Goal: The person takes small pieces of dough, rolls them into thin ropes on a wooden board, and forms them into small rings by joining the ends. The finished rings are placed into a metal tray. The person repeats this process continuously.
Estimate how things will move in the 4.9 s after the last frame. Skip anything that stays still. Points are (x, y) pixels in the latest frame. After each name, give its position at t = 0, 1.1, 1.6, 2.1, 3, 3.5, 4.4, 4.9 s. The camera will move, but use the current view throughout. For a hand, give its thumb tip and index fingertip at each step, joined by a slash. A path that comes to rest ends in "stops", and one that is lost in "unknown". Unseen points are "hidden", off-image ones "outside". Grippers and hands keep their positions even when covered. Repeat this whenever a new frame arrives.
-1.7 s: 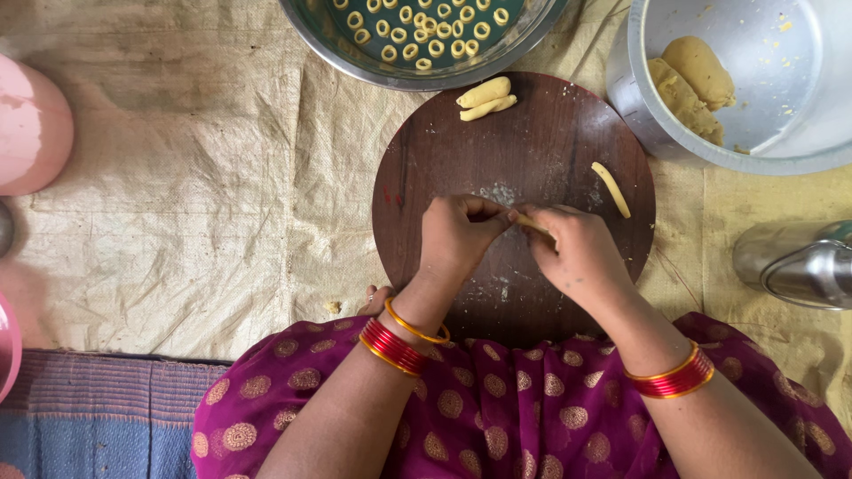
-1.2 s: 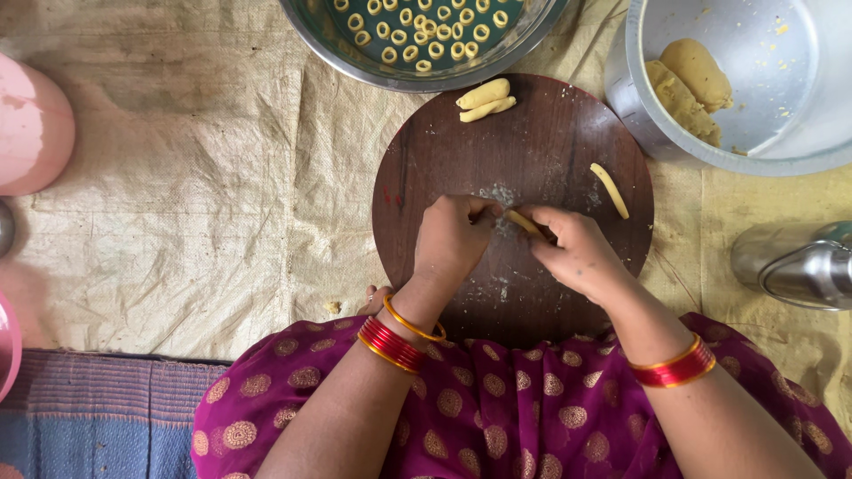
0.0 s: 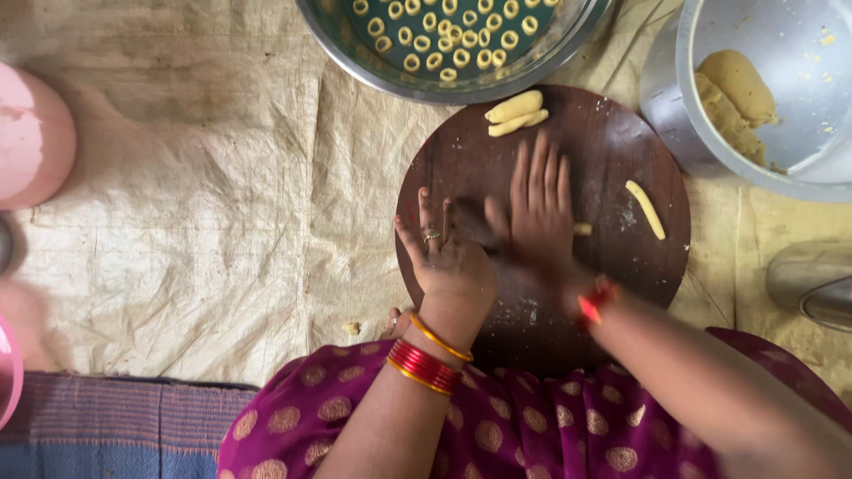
long yellow dough rope: (554, 229) (545, 247) stops
short yellow dough strip: (648, 209) (650, 206) (538, 145) (518, 145) (518, 145) (513, 151) (516, 135) (527, 138)
left hand: (477, 259)/(461, 226) (473, 259)/(456, 231) (476, 264)/(456, 235) (476, 265)/(456, 242) stops
right hand: (490, 201)/(529, 146) (632, 211)/(655, 187) (537, 148)/(535, 135) (550, 229)/(539, 193) (498, 205)/(510, 169) (519, 177)/(510, 161) (542, 131)/(538, 121) (529, 259)/(525, 243)

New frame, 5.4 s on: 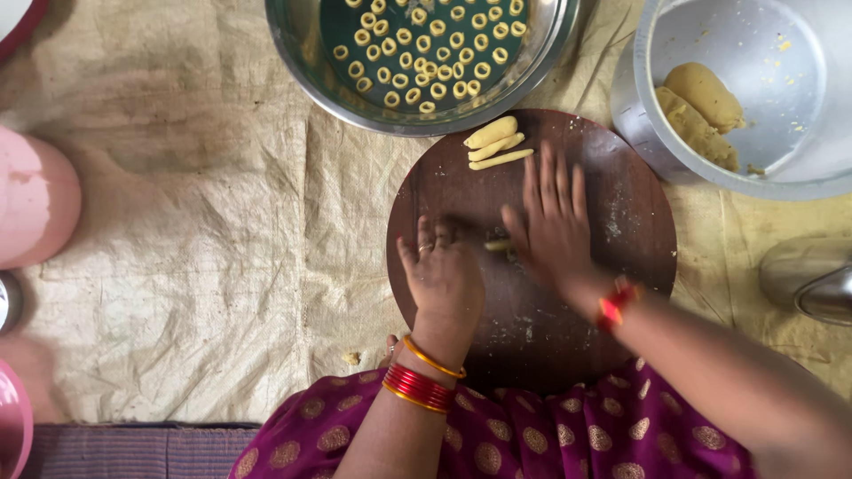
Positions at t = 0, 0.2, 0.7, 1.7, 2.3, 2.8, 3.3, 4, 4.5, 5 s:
long yellow dough rope: (527, 245) (539, 222) (546, 228) (572, 256) (568, 260) (556, 262) (555, 288) (575, 281) (561, 272) (535, 240)
left hand: (460, 265)/(458, 240) (457, 265)/(452, 243) (455, 259)/(448, 231) (458, 243)/(455, 232) (451, 244)/(464, 235) (456, 245)/(455, 224) (459, 255)/(455, 229) (460, 254)/(454, 230) (458, 251)/(452, 231) (453, 248)/(451, 235)
right hand: (505, 210)/(534, 153) (497, 193)/(522, 125) (498, 184)/(520, 122) (484, 265)/(498, 202) (474, 251)/(480, 197) (516, 244)/(536, 184) (529, 311)/(533, 248) (541, 310)/(544, 239) (533, 282)/(540, 214) (480, 192)/(498, 134)

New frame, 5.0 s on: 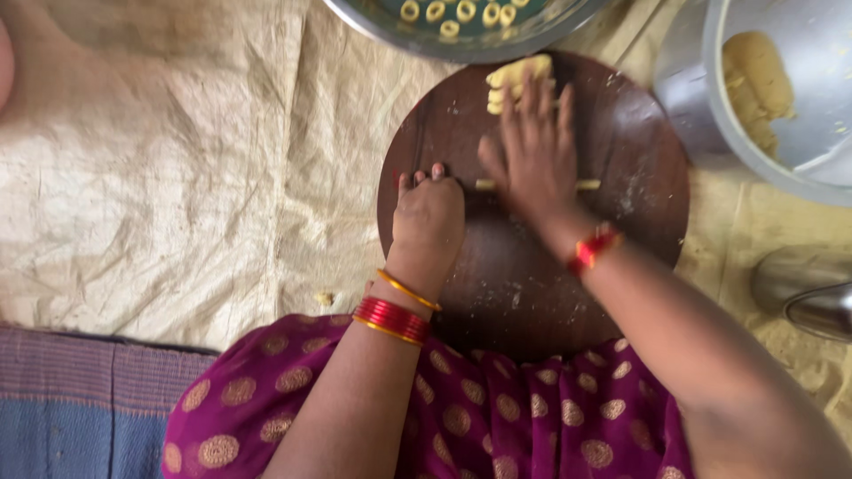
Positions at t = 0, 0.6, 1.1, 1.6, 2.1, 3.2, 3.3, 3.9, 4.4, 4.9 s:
long yellow dough rope: (538, 185) (534, 199) (528, 232) (530, 229) (533, 160) (531, 238) (536, 235) (538, 238) (535, 218) (528, 186)
left hand: (443, 197)/(442, 184) (472, 185)/(445, 198) (479, 156)/(409, 128) (467, 133)/(401, 117) (476, 143)/(405, 116) (474, 145)/(407, 123) (472, 142)/(406, 122) (470, 141)/(408, 123) (440, 118)/(382, 113) (419, 97)/(363, 79)
right hand: (481, 138)/(510, 75) (477, 166)/(495, 105) (467, 265)/(468, 211) (458, 260)/(465, 200) (488, 127)/(510, 61) (517, 279)/(532, 209) (486, 273)/(493, 207) (468, 270)/(478, 207) (452, 236)/(461, 173) (436, 158)/(444, 101)

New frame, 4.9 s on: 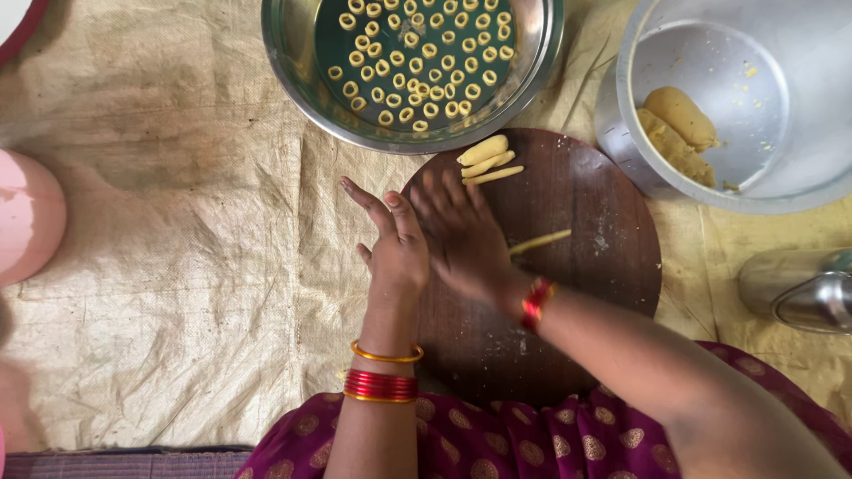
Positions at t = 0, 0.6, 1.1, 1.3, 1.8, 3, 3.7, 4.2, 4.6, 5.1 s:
long yellow dough rope: (507, 251) (530, 278) (538, 315) (521, 259) (539, 303) (549, 301) (544, 294) stops
left hand: (396, 194)/(346, 182) (439, 264)/(427, 235) (439, 269)/(428, 240) (433, 266)/(426, 240) (428, 251)/(420, 258) (492, 323)/(492, 309) (454, 271)/(450, 253) (398, 265)/(388, 261) (473, 279)/(468, 269) (481, 294)/(482, 287)
right hand: (420, 239)/(419, 189) (498, 268)/(503, 214) (533, 339)/(528, 280) (503, 226)/(510, 172) (572, 265)/(589, 217) (595, 292)/(589, 273) (615, 269)/(618, 255) (652, 244)/(670, 239) (594, 283)/(583, 259) (594, 283)/(592, 271)

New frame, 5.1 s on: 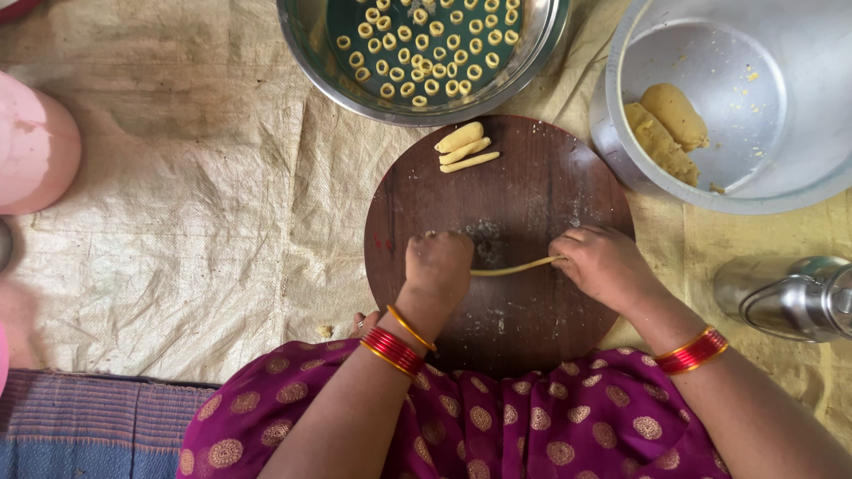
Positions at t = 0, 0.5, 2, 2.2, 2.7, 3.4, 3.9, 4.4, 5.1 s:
long yellow dough rope: (505, 271) (505, 251) (508, 277) (503, 239) (507, 279) (511, 269) (499, 230) (501, 252) (508, 235)
left hand: (451, 268)/(453, 262) (431, 240)/(436, 231) (406, 225)/(404, 199) (406, 223)/(404, 199) (402, 217)/(402, 197) (403, 216)/(403, 197) (404, 220)/(404, 200) (411, 216)/(410, 201) (402, 178)/(390, 211)
right hand: (558, 266)/(557, 256) (548, 256)/(559, 237) (511, 297)/(516, 235) (508, 219)/(515, 168) (516, 308)/(520, 241) (446, 291)/(449, 226) (421, 201)/(433, 145) (412, 234)/(428, 181) (411, 197)/(423, 146)

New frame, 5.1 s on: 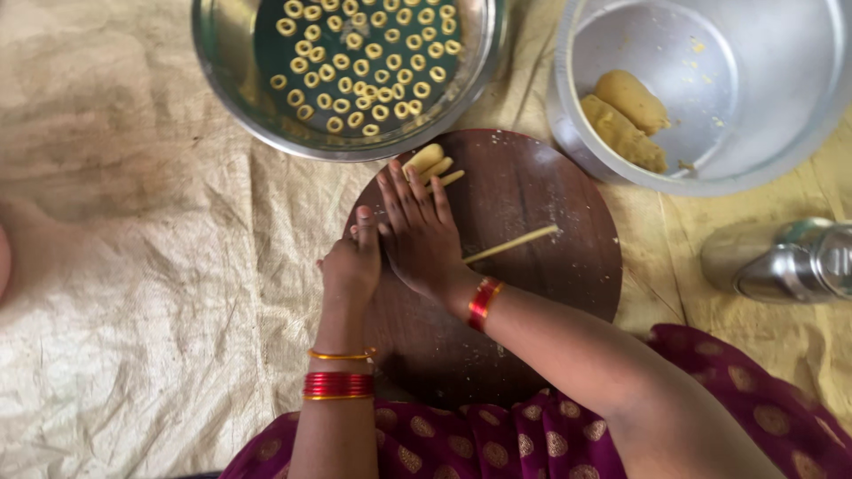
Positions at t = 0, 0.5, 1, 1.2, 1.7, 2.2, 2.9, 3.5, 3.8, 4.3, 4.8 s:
long yellow dough rope: (485, 254) (497, 296) (492, 277) (501, 305) (483, 273) (476, 248) (474, 251) (498, 312) (477, 279) (483, 296) (497, 316)
left hand: (366, 208)/(358, 240) (367, 207)/(362, 234) (379, 210)/(356, 229) stops
right hand: (379, 231)/(383, 177) (453, 337)/(458, 274) (454, 299)/(464, 227) (496, 334)/(504, 266) (476, 249)/(484, 186) (466, 194)/(467, 141) (468, 207)/(463, 155) (503, 264)/(501, 212) (479, 236)/(473, 182) (451, 295)/(445, 242) (473, 344)/(465, 285)

